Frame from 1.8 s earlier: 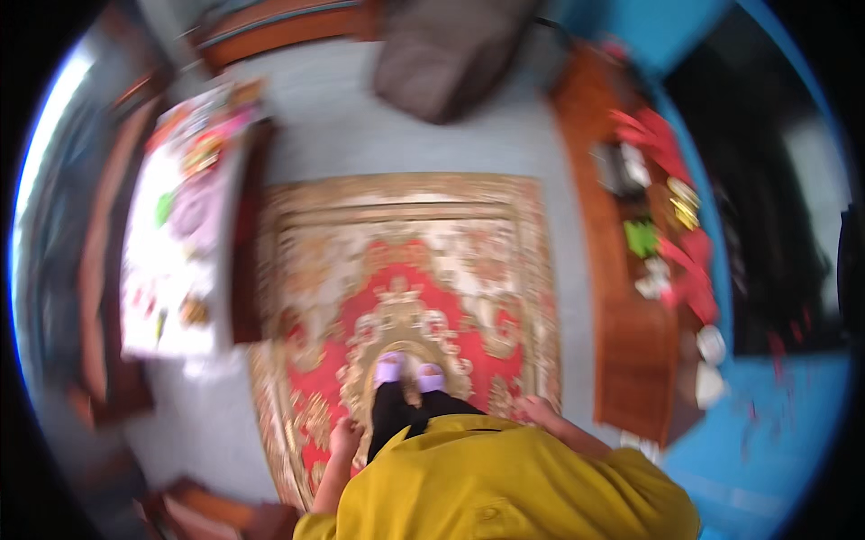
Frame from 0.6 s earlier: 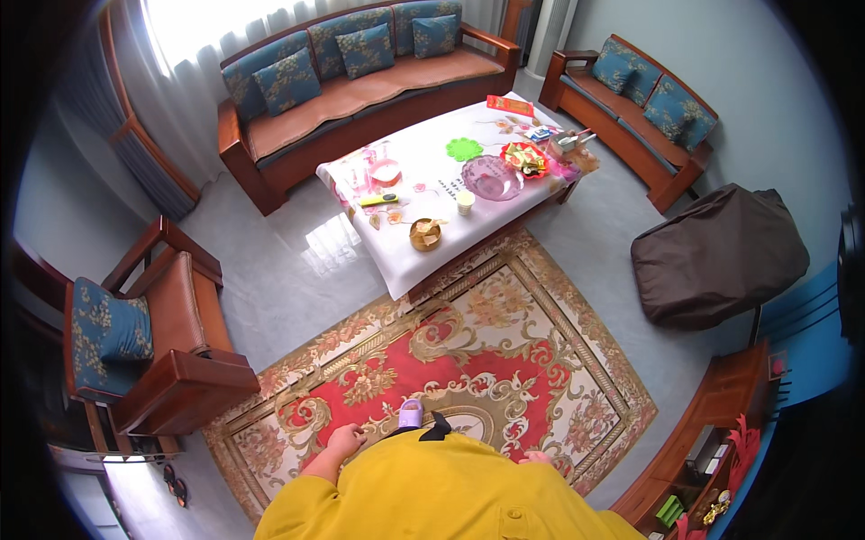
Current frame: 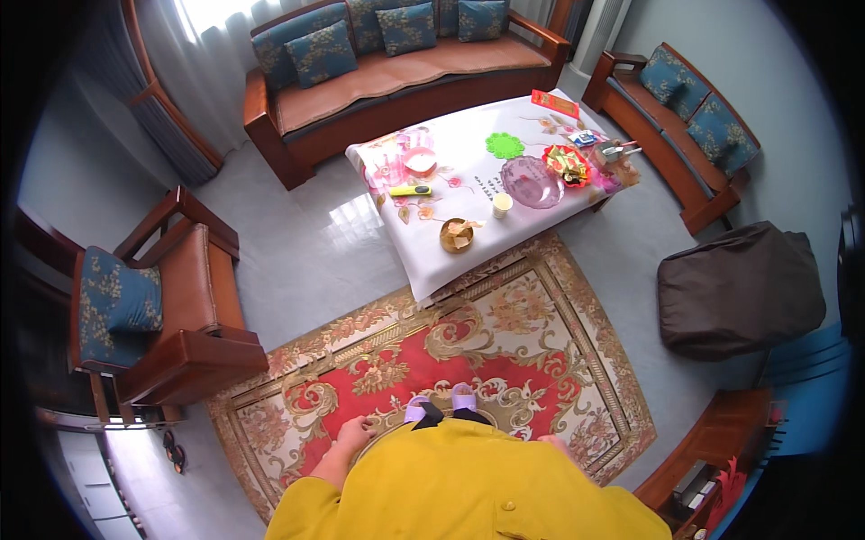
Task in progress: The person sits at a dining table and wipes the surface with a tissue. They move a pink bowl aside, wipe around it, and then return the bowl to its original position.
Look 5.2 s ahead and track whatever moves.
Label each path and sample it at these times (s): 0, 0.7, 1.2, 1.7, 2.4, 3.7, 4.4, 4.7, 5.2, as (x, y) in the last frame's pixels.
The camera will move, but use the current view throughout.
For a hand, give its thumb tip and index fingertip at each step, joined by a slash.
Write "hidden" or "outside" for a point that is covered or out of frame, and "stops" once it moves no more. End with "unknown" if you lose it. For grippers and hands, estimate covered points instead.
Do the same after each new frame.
left hand: (375, 433)/(369, 424) (382, 437)/(376, 429) (383, 433)/(377, 428) (379, 430)/(374, 431) (361, 464)/(359, 466) (251, 272)/(251, 274) (284, 144)/(285, 145) (291, 141)/(293, 142) (308, 124)/(310, 125)
right hand: (539, 441)/(535, 442) (544, 415)/(538, 416) (544, 420)/(540, 420) (545, 413)/(539, 415) (513, 384)/(512, 389) (365, 230)/(366, 236) (338, 202)/(339, 208) (340, 190)/(340, 197) (326, 184)/(325, 189)

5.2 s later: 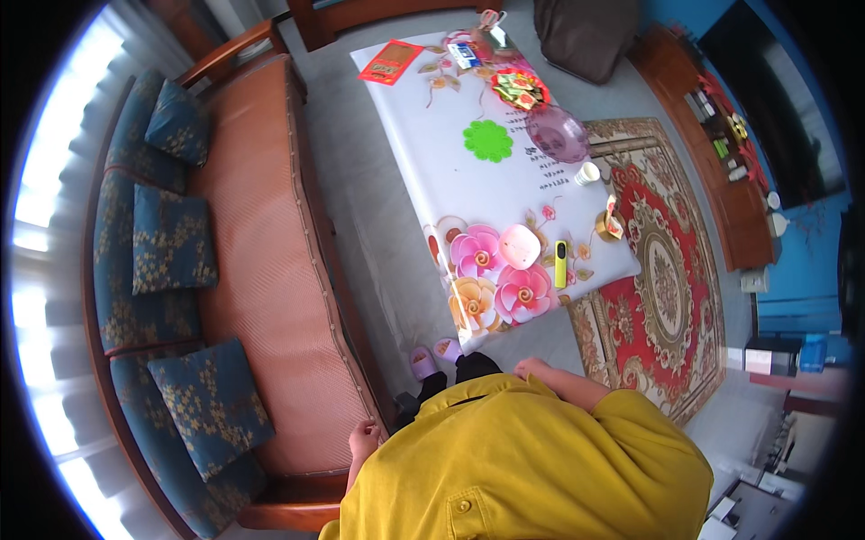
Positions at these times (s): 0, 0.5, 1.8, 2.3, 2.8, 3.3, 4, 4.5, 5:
left hand: (377, 426)/(372, 423) (367, 422)/(361, 419) (371, 424)/(367, 420) (371, 423)/(368, 420) (371, 424)/(368, 420) (367, 422)/(363, 420) (356, 421)/(352, 419) (323, 378)/(320, 381) (322, 282)/(319, 282)
right hand: (518, 376)/(517, 377) (511, 385)/(511, 385) (511, 382)/(510, 385) (511, 386)/(515, 388) (515, 390)/(515, 389) (511, 384)/(511, 386) (470, 345)/(467, 334) (564, 191)/(572, 185) (481, 286)/(480, 286)

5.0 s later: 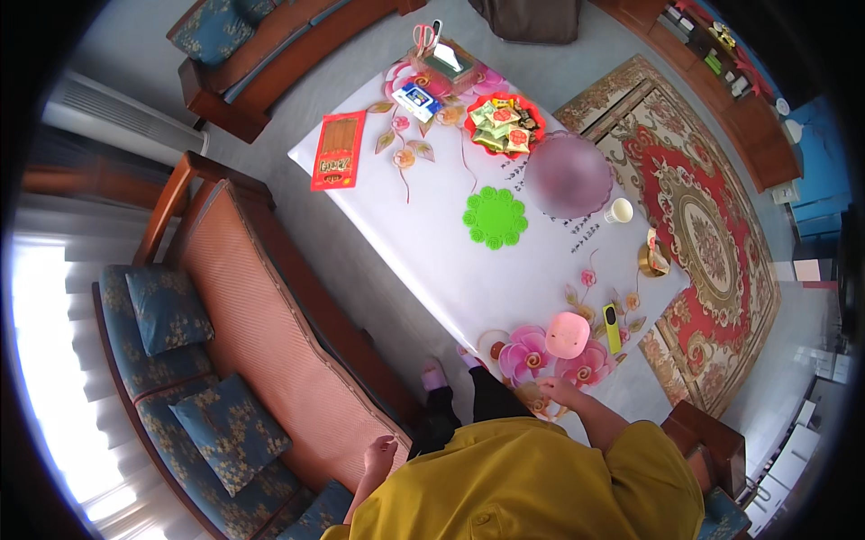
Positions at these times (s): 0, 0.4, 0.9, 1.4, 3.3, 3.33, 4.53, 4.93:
white paper tissue: hidden hidden hidden hidden (440, 237) (447, 237) (444, 274) (444, 274)
left hand: (395, 443)/(392, 439) (368, 409)/(366, 406) (324, 352)/(324, 347) (349, 291)/(348, 288) (396, 177)/(390, 168) (397, 176)/(390, 168) (392, 173)/(384, 165) (398, 181)/(390, 170)
right hand: (542, 386)/(540, 382) (562, 372)/(560, 368) (503, 406)/(506, 406) (493, 353)/(492, 366) (457, 243)/(458, 241) (462, 244)/(462, 242) (612, 343)/(624, 328) (616, 317)/(634, 307)

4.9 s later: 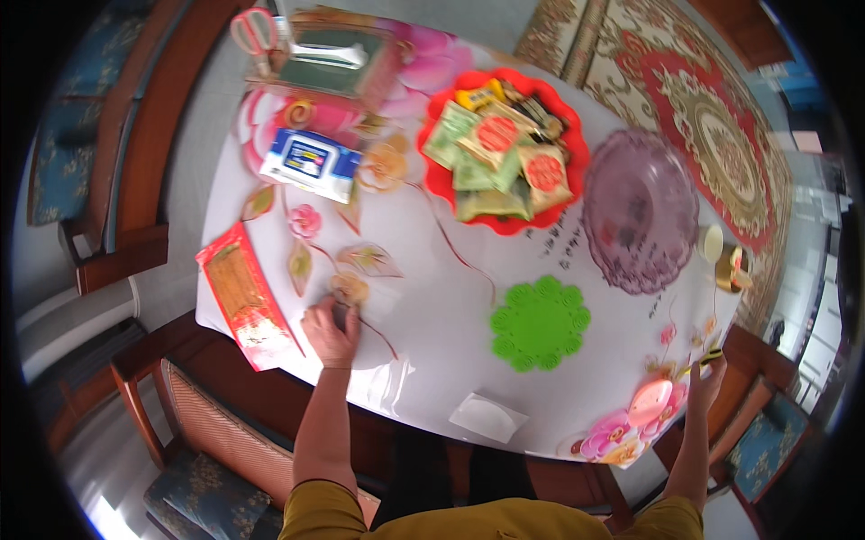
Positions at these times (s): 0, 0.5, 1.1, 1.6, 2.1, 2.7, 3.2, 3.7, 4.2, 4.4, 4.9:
yellow-green remote control: (701, 363) outside outside (276, 14) stops
green flower-shaped mat: (539, 324) (539, 324) (539, 324) (539, 324) (539, 324) (539, 324) (539, 324) (546, 326) (518, 308) (483, 289) (460, 301)
left hand: (353, 309)/(332, 298) (368, 310)/(346, 298) (372, 312)/(351, 298) (371, 311)/(352, 300) (365, 310)/(343, 298) (359, 336)/(342, 318) (573, 390)/(582, 383) (564, 352)/(571, 349) (512, 339)/(520, 336) (460, 328)/(462, 327) (446, 371)/(436, 356)
right hand: (697, 364)/(716, 348) outside outside outside (432, 423)/(432, 418) (466, 504)/(468, 497) (484, 486)/(483, 481) (478, 467)/(477, 462) (477, 468)/(476, 461) (478, 468)/(476, 461) (478, 459)/(478, 452)

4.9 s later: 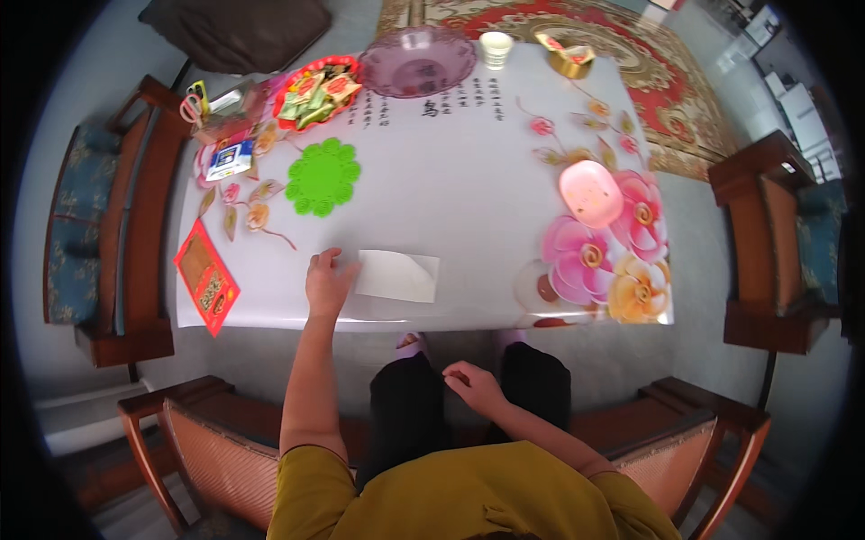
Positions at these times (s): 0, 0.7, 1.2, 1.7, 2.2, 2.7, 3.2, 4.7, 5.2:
white paper tissue: (397, 275) (479, 329) (500, 455) (493, 468) (498, 457) (505, 473) (497, 450) (487, 478) (489, 478)
left hand: (355, 264)/(339, 251) (448, 336)/(434, 336) (481, 462)/(480, 427) (460, 472)/(464, 437) (480, 458)/(486, 438) (479, 466)/(487, 450) (471, 454)/(478, 440) (484, 464)/(494, 451) (480, 465)/(489, 453)
right hand: (450, 378)/(450, 372) (524, 362)/(537, 328) (538, 452)/(552, 419) (529, 469)/(536, 463) (553, 445)/(547, 437) (577, 431)/(557, 425) (534, 448)/(534, 424) (513, 459)/(513, 443) (518, 456)/(514, 447)

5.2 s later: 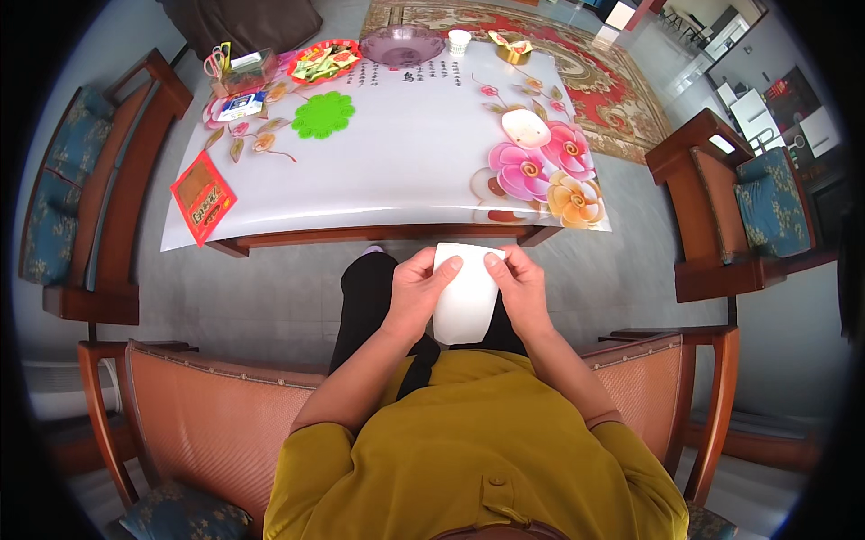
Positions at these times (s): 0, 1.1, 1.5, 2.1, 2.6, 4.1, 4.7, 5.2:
white paper tissue: (466, 292) (456, 266) (456, 261) (449, 262) (452, 263) (437, 198) (481, 283) (488, 262)
red snack packet: (203, 197) (203, 197) (202, 193) (177, 125) (232, 166) (218, 149) stops
left hand: (457, 260)/(463, 258) (208, 246)/(206, 260) (206, 225)/(202, 226) (168, 138)/(164, 132) (247, 181)/(254, 181) (392, 199)/(410, 196) (475, 245)/(480, 235) (479, 239)/(483, 231)
right hand: (488, 258)/(484, 259) (459, 265)/(460, 258) (458, 260)/(460, 255) (451, 261)/(453, 257) (454, 263)/(456, 258) (445, 198)/(443, 188) (499, 238)/(502, 237) (505, 243)/(498, 231)

